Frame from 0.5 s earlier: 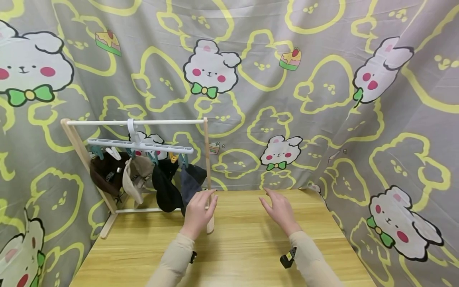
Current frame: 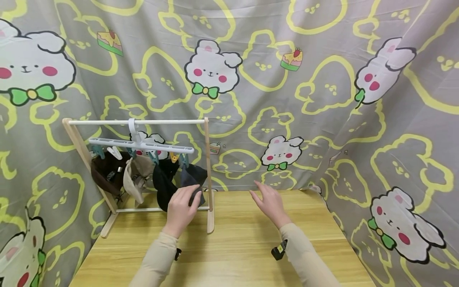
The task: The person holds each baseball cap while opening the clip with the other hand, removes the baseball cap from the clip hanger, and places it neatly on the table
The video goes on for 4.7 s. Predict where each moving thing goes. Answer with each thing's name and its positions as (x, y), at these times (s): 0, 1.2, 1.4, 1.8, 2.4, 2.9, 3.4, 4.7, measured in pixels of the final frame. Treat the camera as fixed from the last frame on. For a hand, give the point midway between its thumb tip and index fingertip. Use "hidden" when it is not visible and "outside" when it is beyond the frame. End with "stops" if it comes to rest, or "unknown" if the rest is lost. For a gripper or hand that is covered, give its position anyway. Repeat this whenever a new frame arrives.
left hand: (199, 191) (151, 179) (144, 178) (134, 177) (122, 171) (114, 160) (105, 146) (97, 127)
right hand: (253, 188) (229, 174) (223, 171) (217, 164) (207, 149) (195, 134) (185, 122) (179, 129)

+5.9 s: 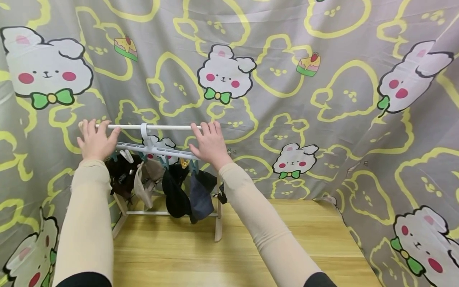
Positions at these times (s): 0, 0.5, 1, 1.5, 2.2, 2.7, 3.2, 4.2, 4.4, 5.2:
wooden drying rack: (156, 172) (156, 174) (159, 173) (165, 175) (173, 176) (180, 176) (188, 176) (203, 177) (206, 177) (223, 176)
pale blue clip hanger: (150, 150) (150, 150) (153, 151) (159, 151) (170, 151) (177, 152) (185, 153) (202, 153) (205, 152) (224, 151)
navy baseball cap: (202, 195) (202, 196) (205, 196) (211, 197) (219, 197) (227, 198) (235, 199) (250, 200) (253, 200) (269, 199)
right hand: (190, 134) (190, 134) (195, 133) (203, 133) (213, 132) (222, 132) (230, 132) (249, 132) (253, 132) (273, 131)

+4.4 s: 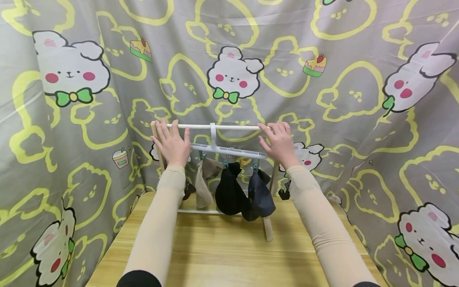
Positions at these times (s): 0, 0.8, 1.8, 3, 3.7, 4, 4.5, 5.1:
wooden drying rack: (215, 173) (231, 172) (246, 173) stops
pale blue clip hanger: (214, 149) (232, 149) (245, 149) stops
navy baseball cap: (260, 195) (275, 195) (289, 193) stops
left hand: (181, 123) (199, 123) (214, 126) (214, 129) (214, 139) unknown
right hand: (260, 130) (279, 129) (294, 129) (292, 133) (294, 137) (295, 140) (293, 148) (296, 154)

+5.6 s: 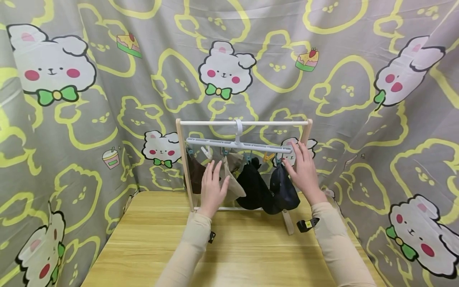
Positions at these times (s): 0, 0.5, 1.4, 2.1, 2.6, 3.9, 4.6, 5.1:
left hand: (225, 170) (236, 176) (258, 180) (271, 181) (273, 182) (272, 185) (275, 185) (276, 184)
right hand: (290, 153) (291, 156) (290, 158) (281, 159) (280, 160) stops

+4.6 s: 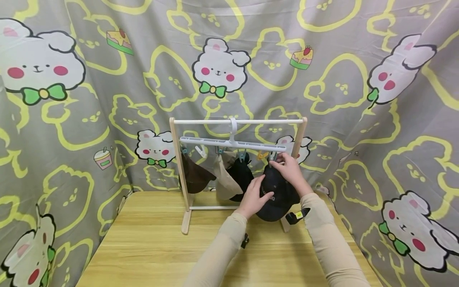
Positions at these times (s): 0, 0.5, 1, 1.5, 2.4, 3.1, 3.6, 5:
navy baseball cap: (276, 195) (276, 195) (276, 196) (276, 196) (274, 200) (273, 201) stops

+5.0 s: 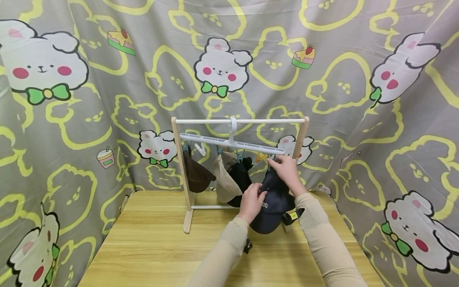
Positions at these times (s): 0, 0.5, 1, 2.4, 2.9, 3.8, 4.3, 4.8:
navy baseball cap: (272, 203) (271, 202) (271, 203) (270, 207) (269, 208) (265, 211) (262, 215) (257, 218)
left hand: (266, 191) (266, 191) (266, 192) (264, 196) (263, 197) (260, 201) (256, 205) (251, 208)

